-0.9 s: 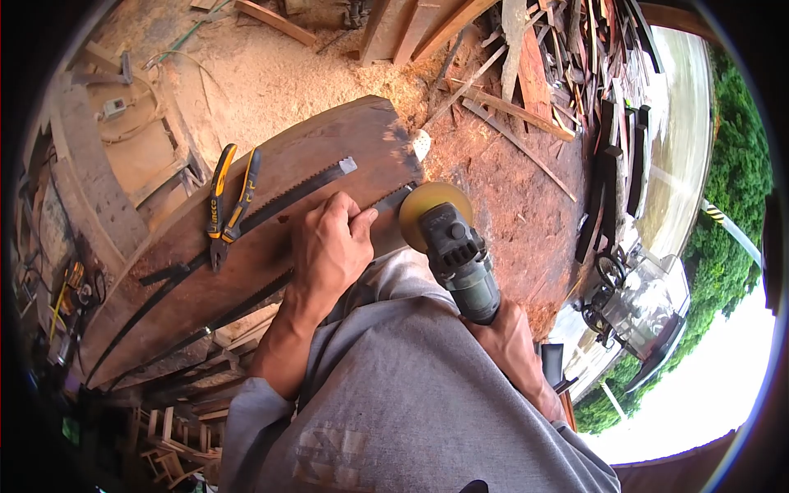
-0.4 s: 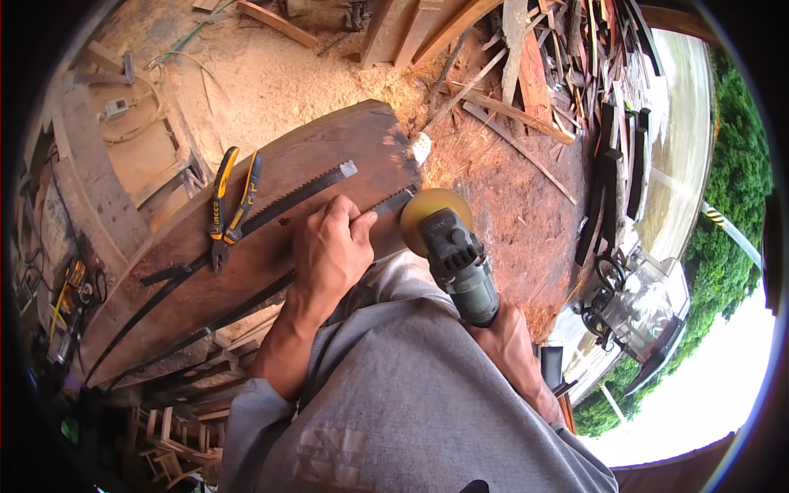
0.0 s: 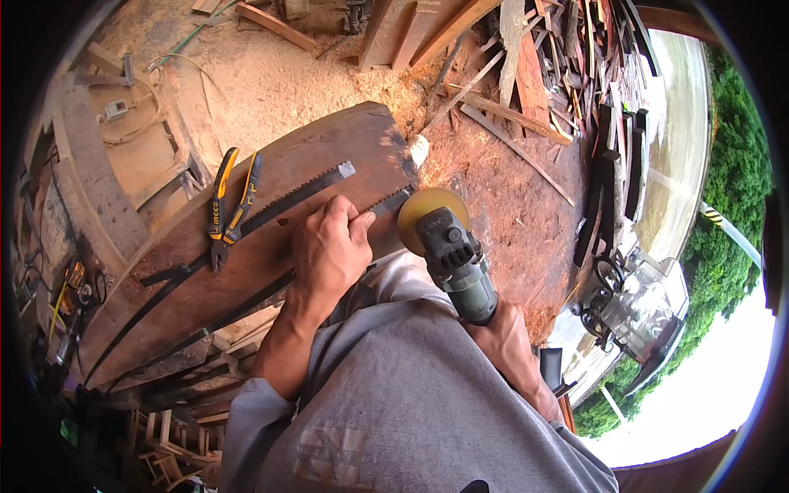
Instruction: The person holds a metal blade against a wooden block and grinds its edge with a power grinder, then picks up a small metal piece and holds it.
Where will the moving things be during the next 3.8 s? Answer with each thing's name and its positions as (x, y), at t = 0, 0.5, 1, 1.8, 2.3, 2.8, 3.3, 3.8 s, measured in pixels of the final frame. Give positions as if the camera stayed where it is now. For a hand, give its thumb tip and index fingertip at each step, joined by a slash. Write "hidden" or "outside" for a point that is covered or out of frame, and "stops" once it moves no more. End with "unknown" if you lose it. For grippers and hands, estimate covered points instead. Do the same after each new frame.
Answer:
right hand: (464, 312)/(478, 303) (466, 311)/(478, 299) (445, 273)/(459, 261) (459, 288)/(474, 275) (450, 279)/(464, 265) (451, 276)/(462, 259) (447, 271)/(456, 249) (453, 273)/(458, 248)

